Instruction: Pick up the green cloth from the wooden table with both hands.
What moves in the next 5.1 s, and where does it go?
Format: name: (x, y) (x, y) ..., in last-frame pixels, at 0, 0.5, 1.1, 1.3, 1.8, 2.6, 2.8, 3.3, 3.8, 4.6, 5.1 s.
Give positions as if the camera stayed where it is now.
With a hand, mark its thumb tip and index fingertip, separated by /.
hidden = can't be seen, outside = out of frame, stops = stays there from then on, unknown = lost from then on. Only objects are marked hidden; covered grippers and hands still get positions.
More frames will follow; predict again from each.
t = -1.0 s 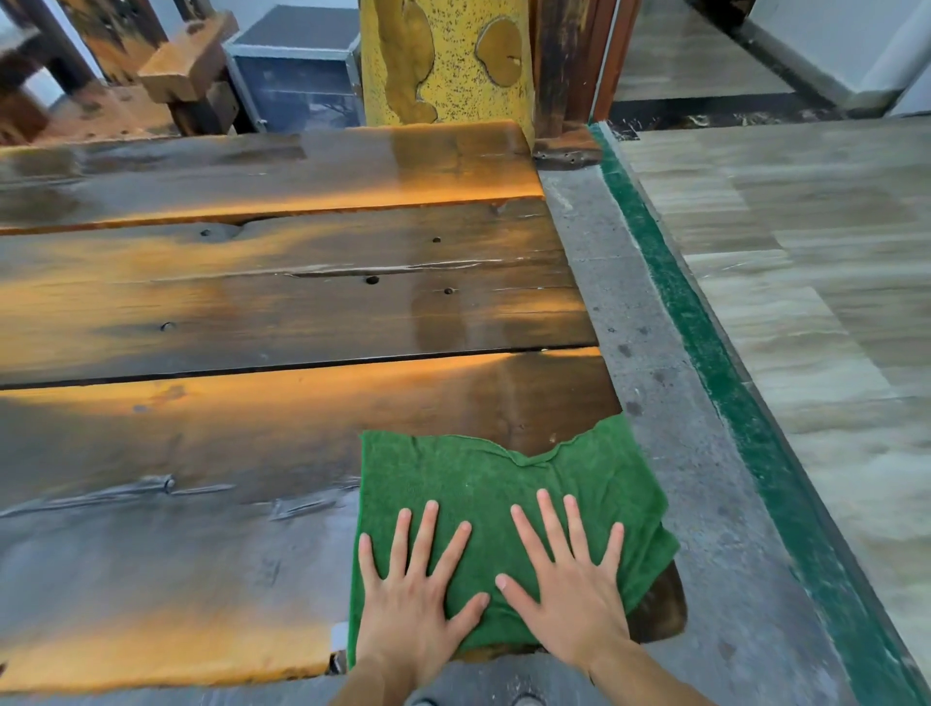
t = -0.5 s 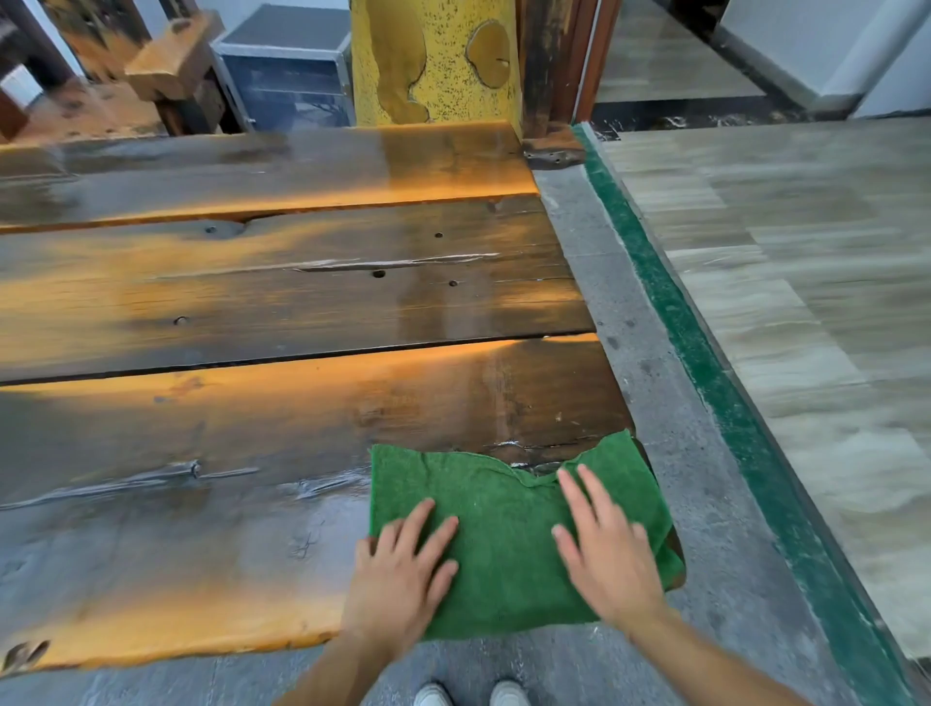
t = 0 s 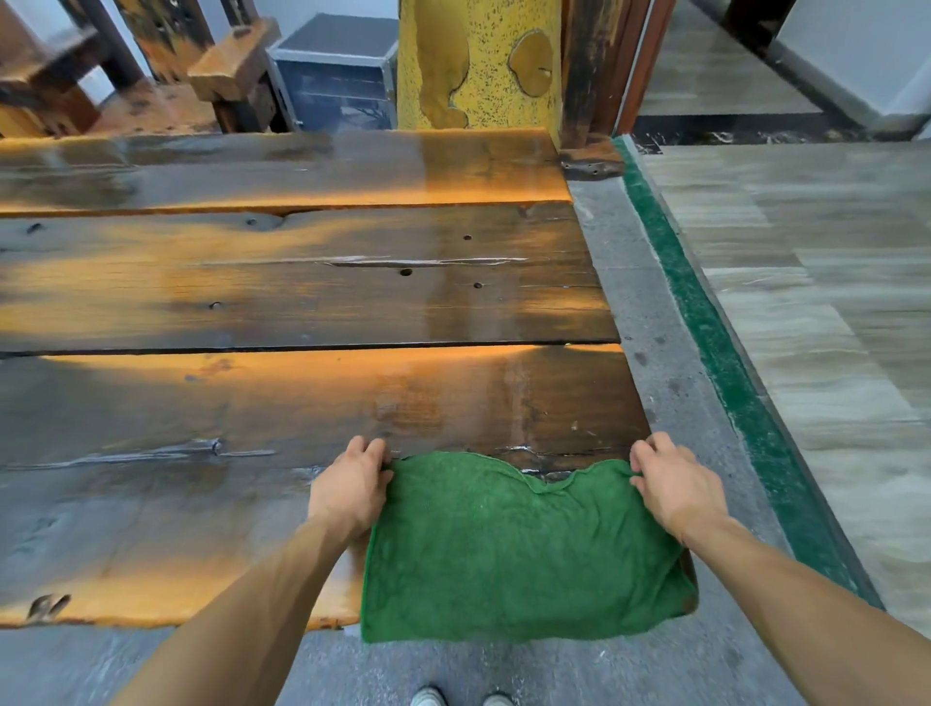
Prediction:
green cloth: (521, 550) (444, 526) outside hidden hidden hidden hidden hidden hidden hidden hidden
left hand: (386, 462)/(379, 459) (172, 521)/(156, 511) unknown
right hand: (638, 471)/(640, 469) (589, 350)/(577, 348) outside unknown

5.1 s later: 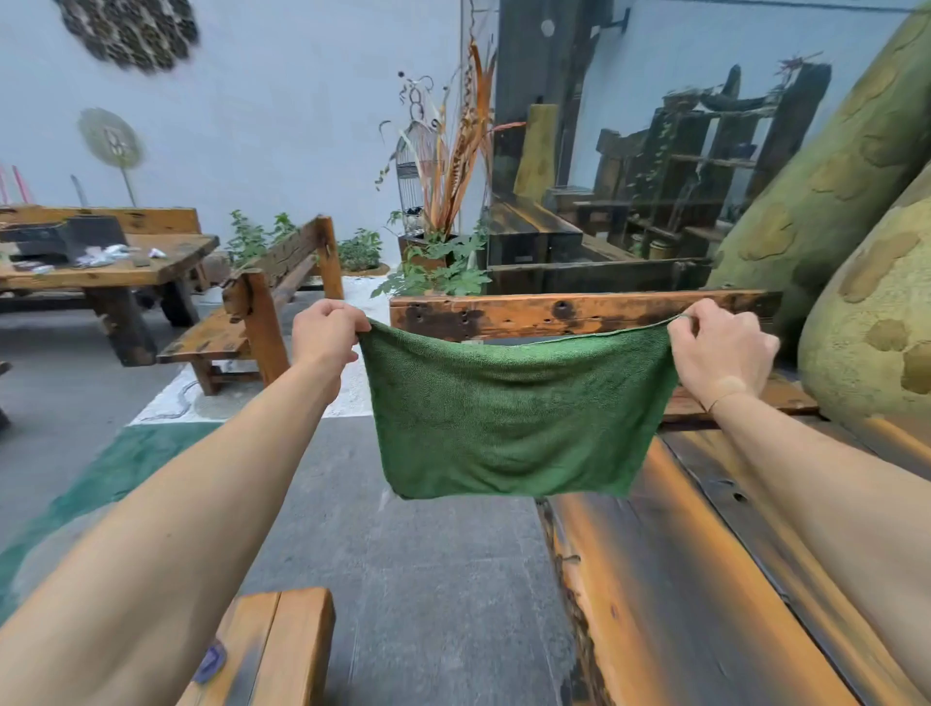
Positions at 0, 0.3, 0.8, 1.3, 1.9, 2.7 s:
green cloth: (516, 416) (534, 348) (580, 341) (618, 386) (594, 431) (646, 502)
left hand: (363, 325)/(365, 317) (427, 285)/(429, 277) (529, 273)/(530, 266) (591, 306)/(595, 299) (593, 354)/(598, 348) (655, 430)/(660, 423)
right hand: (689, 312)/(685, 325) (684, 294)/(682, 306) (734, 333)/(742, 347) (782, 414)/(787, 432) (720, 488)/(724, 508) (787, 562)/(784, 572)

